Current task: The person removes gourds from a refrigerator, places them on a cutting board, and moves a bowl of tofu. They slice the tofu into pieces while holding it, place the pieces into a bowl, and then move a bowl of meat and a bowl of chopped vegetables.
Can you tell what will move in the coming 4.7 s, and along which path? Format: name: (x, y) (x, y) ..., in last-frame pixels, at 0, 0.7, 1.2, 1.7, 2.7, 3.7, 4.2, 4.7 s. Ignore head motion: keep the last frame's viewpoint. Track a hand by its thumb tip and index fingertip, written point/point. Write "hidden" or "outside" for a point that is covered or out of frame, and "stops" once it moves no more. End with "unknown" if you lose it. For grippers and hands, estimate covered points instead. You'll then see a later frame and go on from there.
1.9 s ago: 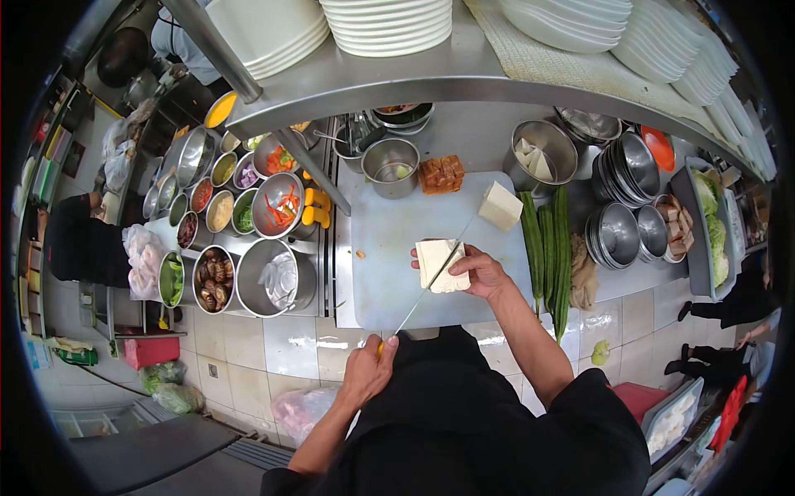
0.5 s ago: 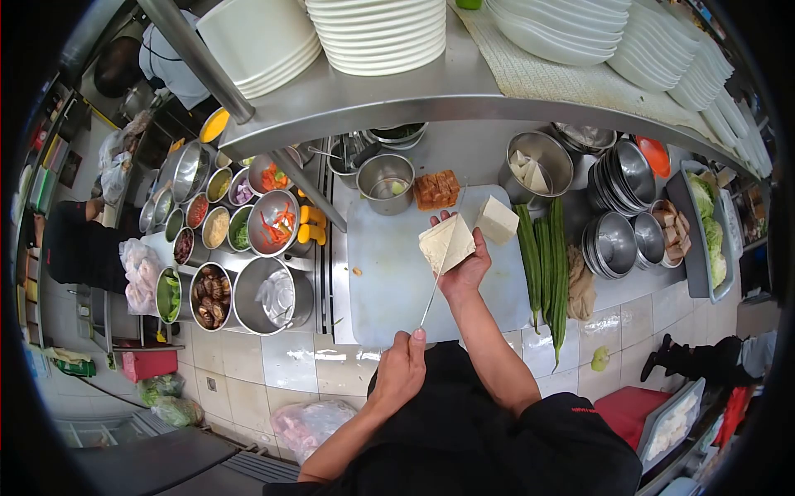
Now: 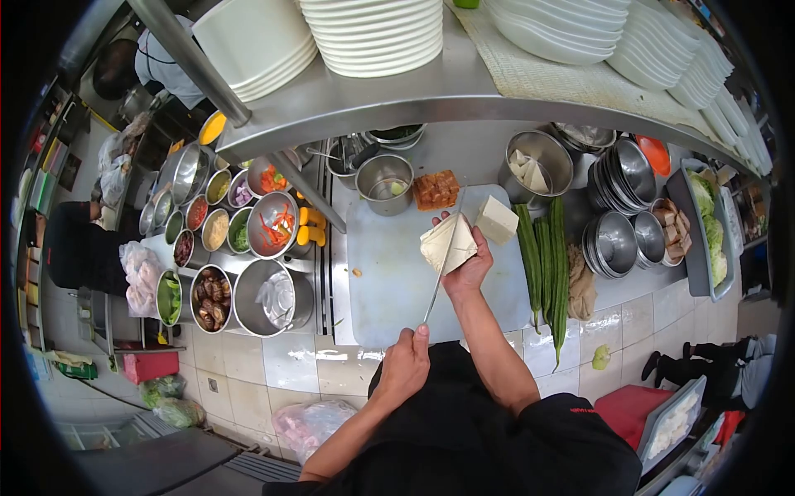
yellow-handled knife: (439, 283) (524, 223) (533, 204) (508, 195) (397, 274) (307, 336) (350, 316) (407, 297)
white tofu block: (448, 244) (545, 162) (548, 164) (546, 165) (537, 158) hidden hidden hidden
left hand: (423, 324)/(416, 344) (531, 206)/(520, 242) (532, 188)/(530, 222) (505, 180)/(507, 221) (380, 321)/(387, 347) (294, 376)/(326, 397) (325, 351)/(348, 378) (375, 325)/(381, 357)
right hand: (477, 227)/(456, 209) (565, 153)/(559, 145) (545, 149)/(544, 144) (550, 141)/(548, 138) (527, 162)/(534, 151) (334, 292)/(332, 285) (436, 327)/(436, 325) (598, 338)/(602, 349)

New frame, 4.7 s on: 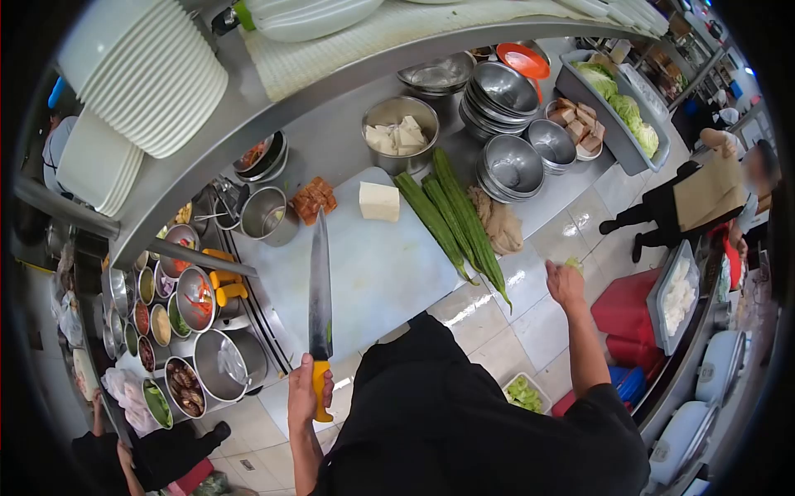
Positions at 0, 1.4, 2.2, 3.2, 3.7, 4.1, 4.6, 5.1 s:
yellow-handled knife: (320, 312) (312, 323) (295, 321) (324, 307) (332, 303) (332, 301) (286, 276) (320, 343)
shallow steel bowl: (504, 88) (504, 88) (504, 88) (504, 88) (504, 88) (501, 86) (326, 205) (158, 353)
left hand: (303, 350)/(327, 375) (300, 349)/(332, 373) (288, 360)/(321, 377) (318, 350)/(344, 369) (324, 343)/(346, 365) (323, 340)/(345, 361) (311, 362)/(298, 368) (315, 360)/(338, 378)
right hand: (543, 261)/(554, 269) (396, 269)/(390, 254) (543, 245)/(547, 245) (378, 214)/(370, 181) (447, 141)/(453, 117) (502, 105)/(505, 96) (387, 241)/(378, 232) (250, 334)/(213, 326)

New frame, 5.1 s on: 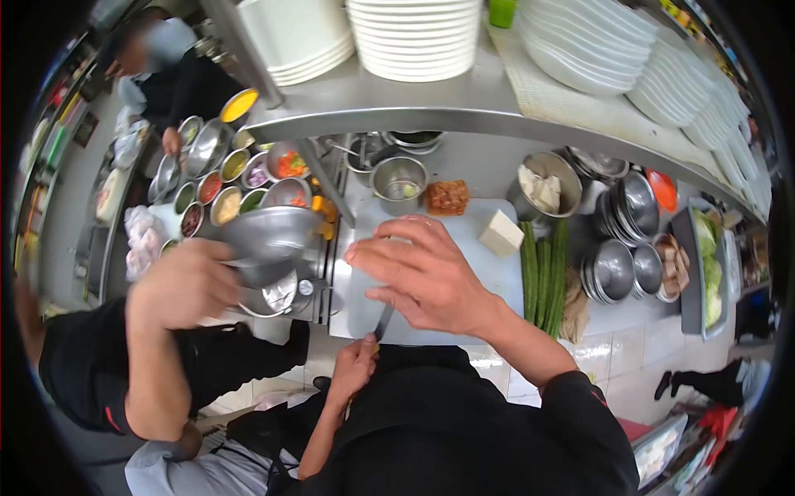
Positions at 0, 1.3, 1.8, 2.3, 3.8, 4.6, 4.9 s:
yellow-handled knife: (384, 320) (410, 290) (418, 314) (412, 318) (409, 323) stops
white tofu block: (501, 234) (464, 247) (449, 255) (443, 257) (445, 236) (440, 283) (440, 287)
left hand: (372, 332)/(376, 358) (378, 336)/(383, 360) (392, 357)/(384, 367) (390, 358)/(383, 367) (376, 338)/(382, 375) (379, 365)/(365, 383) (381, 366)/(365, 381)
right hand: (379, 285)/(359, 258) (496, 214)/(464, 212) (471, 205)/(442, 222) (466, 205)/(435, 224) (453, 229)/(445, 218) (449, 285)/(433, 264) (448, 292)/(435, 269)

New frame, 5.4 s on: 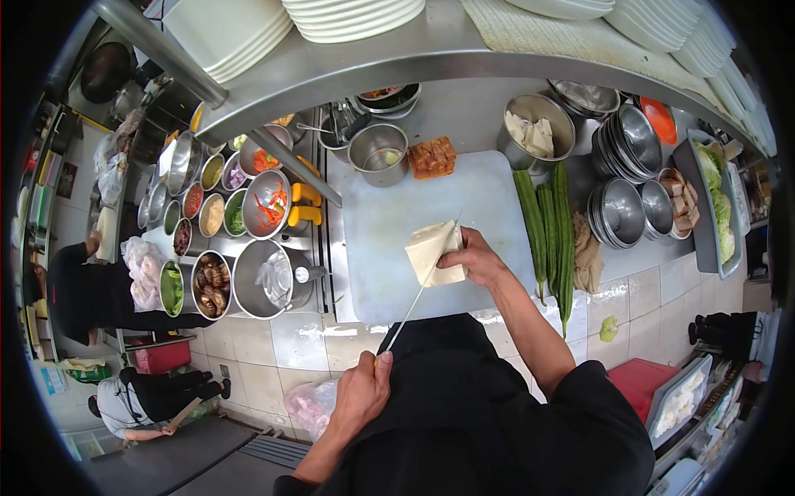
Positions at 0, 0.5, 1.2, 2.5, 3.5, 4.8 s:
yellow-handled knife: (414, 301) (414, 298) (429, 286) (457, 248) (505, 228) (506, 168)
white tofu block: (436, 254) (437, 255) (458, 252) (481, 205) (530, 177) (552, 137)
left hand: (387, 351)/(373, 367) (392, 334)/(380, 347) (395, 327)/(381, 341) (437, 291)/(432, 313) (490, 263)/(474, 282) (502, 170)/(503, 211)
right hand: (438, 263)/(430, 235) (447, 258)/(430, 235) (470, 251)/(452, 232) (511, 195)/(494, 186) (558, 175)/(543, 155) (560, 107)/(550, 108)

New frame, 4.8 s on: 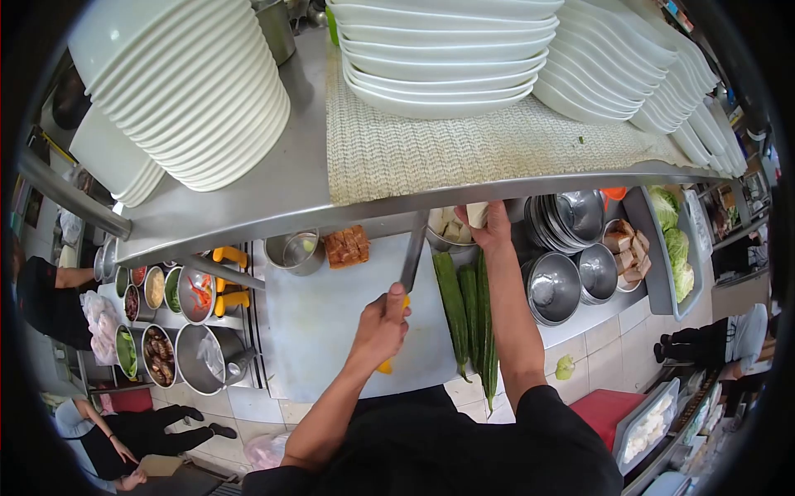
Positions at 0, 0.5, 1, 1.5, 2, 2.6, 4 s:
yellow-handled knife: (407, 273) (361, 313) (332, 349) (320, 363) (311, 373) (299, 359) (270, 381)
long green ridged gourd: (452, 308) (452, 308) (452, 308) (443, 303) (443, 299) (367, 345) (466, 302)
reddish-brown block of meat: (347, 246) (347, 246) (347, 246) (347, 246) (347, 246) (347, 246) (335, 281)
left hand: (399, 280)/(406, 314) (344, 344)/(360, 371) (316, 385)/(325, 404) (304, 395)/(309, 414) (301, 408)/(308, 424) (290, 395)/(300, 411) (268, 417)/(288, 430)
right hand: (485, 182)/(476, 182) (484, 181)/(488, 173) (482, 283)/(494, 268) (447, 299)/(464, 284) (441, 288)/(465, 277) (365, 343)/(376, 322) (349, 296)/(334, 261)

